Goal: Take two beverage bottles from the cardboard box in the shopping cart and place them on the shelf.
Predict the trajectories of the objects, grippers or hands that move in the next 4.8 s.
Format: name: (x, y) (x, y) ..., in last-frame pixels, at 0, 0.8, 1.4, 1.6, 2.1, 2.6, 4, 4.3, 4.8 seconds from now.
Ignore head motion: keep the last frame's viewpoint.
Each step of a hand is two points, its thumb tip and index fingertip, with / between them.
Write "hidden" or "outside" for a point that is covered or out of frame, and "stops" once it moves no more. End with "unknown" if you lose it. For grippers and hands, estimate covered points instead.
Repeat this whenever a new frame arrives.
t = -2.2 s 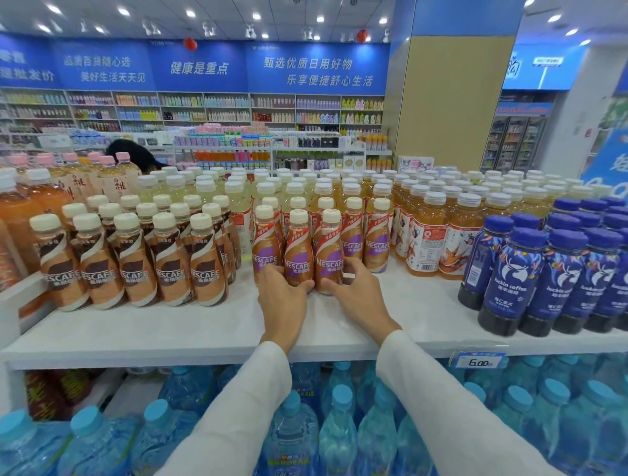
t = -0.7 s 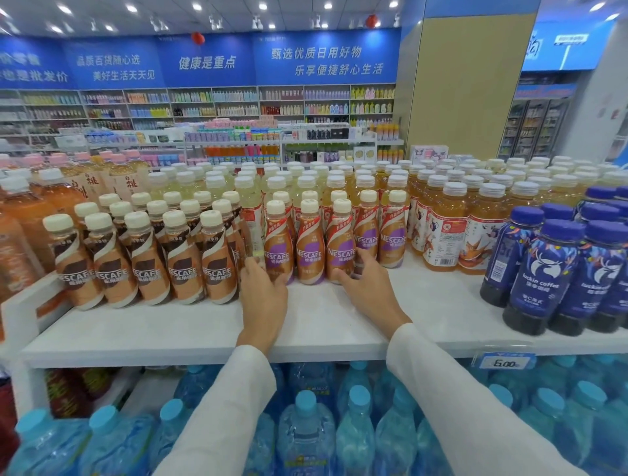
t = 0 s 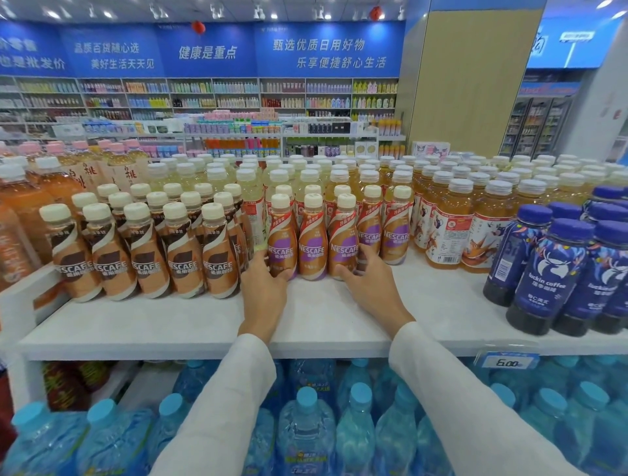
left hand: (291, 267)/(271, 246) (264, 321)/(256, 300) outside outside unknown
right hand: (336, 264)/(350, 242) (370, 308)/(373, 289) outside outside outside outside outside outside outside

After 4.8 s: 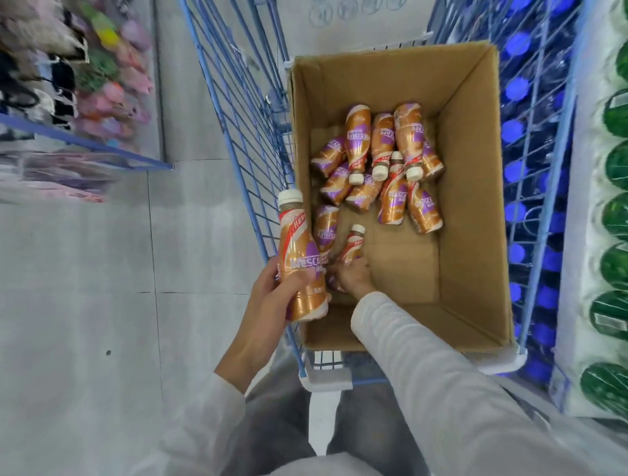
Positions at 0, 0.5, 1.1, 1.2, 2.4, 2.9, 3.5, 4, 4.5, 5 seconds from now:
purple-label Nescafe bottle: (301, 257) (333, 290) hidden hidden hidden hidden hidden hidden hidden hidden
purple-label Nescafe bottle: (348, 255) (432, 270) outside outside hidden hidden hidden hidden hidden hidden
left hand: (310, 268)/(299, 249) (355, 311)/(335, 281) outside unknown
right hand: (324, 268)/(349, 262) (406, 289)/(433, 252) outside outside unknown

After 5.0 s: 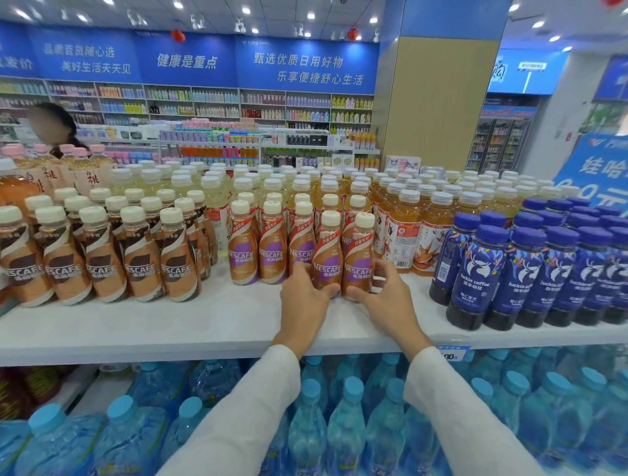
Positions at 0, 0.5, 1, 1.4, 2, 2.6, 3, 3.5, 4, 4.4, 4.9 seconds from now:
purple-label Nescafe bottle: (327, 254) (331, 244) stops
purple-label Nescafe bottle: (359, 256) (360, 247) stops
left hand: (341, 283)/(316, 265) (340, 269)/(316, 258) (338, 266)/(313, 257) (338, 266)/(311, 256) (284, 327)/(268, 312) outside unknown
right hand: (345, 287)/(366, 260) (349, 274)/(368, 251) (348, 268)/(367, 247) (348, 267)/(367, 246) (349, 313)/(353, 294) outside outside unknown

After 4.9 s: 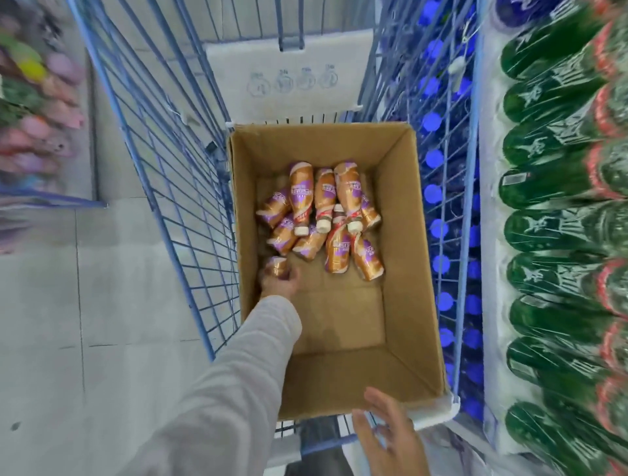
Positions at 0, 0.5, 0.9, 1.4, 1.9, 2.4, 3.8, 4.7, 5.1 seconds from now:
purple-label Nescafe bottle: (276, 270) (299, 301) (277, 311) (270, 319) (306, 361) outside hidden hidden hidden
purple-label Nescafe bottle: (365, 255) (365, 255) (358, 241) (352, 290) (400, 330) outside hidden hidden hidden
left hand: (295, 263)/(269, 273) (312, 290)/(313, 293) (293, 327)/(289, 324) (286, 334)/(281, 326) (332, 408)/(319, 368) outside unknown
right hand: (346, 412)/(357, 392) (351, 345)/(358, 327) (346, 263)/(373, 242) (339, 303)/(345, 300) (396, 360)/(399, 328) outside unknown

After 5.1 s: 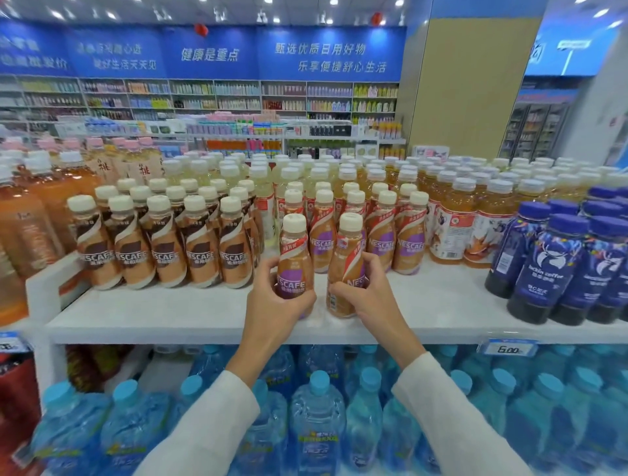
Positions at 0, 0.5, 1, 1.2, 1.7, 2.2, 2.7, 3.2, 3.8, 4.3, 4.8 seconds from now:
purple-label Nescafe bottle: (294, 266) (298, 265) (296, 262) (291, 253) (290, 244) (291, 244) (290, 245) (294, 249) hidden hidden hidden
purple-label Nescafe bottle: (346, 266) (344, 265) (334, 262) (325, 254) (323, 244) (323, 244) (323, 244) (326, 250) hidden hidden hidden
left hand: (316, 294)/(292, 261) (313, 303)/(291, 269) (311, 298)/(288, 267) (305, 286)/(284, 257) (303, 276)/(281, 254) (303, 276)/(282, 253) (305, 279)/(274, 254) (237, 364)/(230, 344) outside unknown
right hand: (328, 288)/(348, 255) (329, 303)/(350, 264) (322, 298)/(345, 266) (313, 288)/(334, 259) (312, 275)/(331, 250) (313, 272)/(333, 249) (315, 274)/(336, 253) (319, 347)/(323, 316) outside outside outside

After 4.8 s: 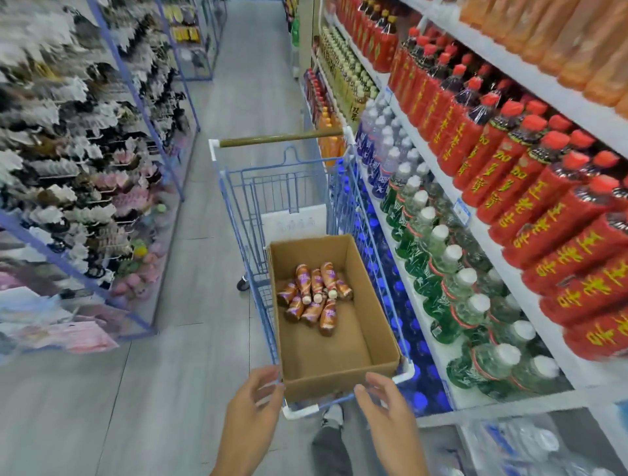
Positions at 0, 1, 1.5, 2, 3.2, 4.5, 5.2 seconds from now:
purple-label Nescafe bottle: (313, 311) (313, 311) (318, 310) (315, 318) (321, 274) outside hidden
purple-label Nescafe bottle: (328, 315) (328, 315) (328, 315) (343, 308) (357, 288) outside hidden
left hand: (281, 388)/(282, 374) (321, 308)/(314, 309) (324, 313)/(312, 311) (323, 324)/(313, 327) (335, 294)/(320, 288) outside unknown
right hand: (355, 389)/(360, 377) (347, 319)/(352, 317) (342, 325)/(346, 323) (340, 313)/(349, 305) (349, 289)/(358, 283) outside unknown

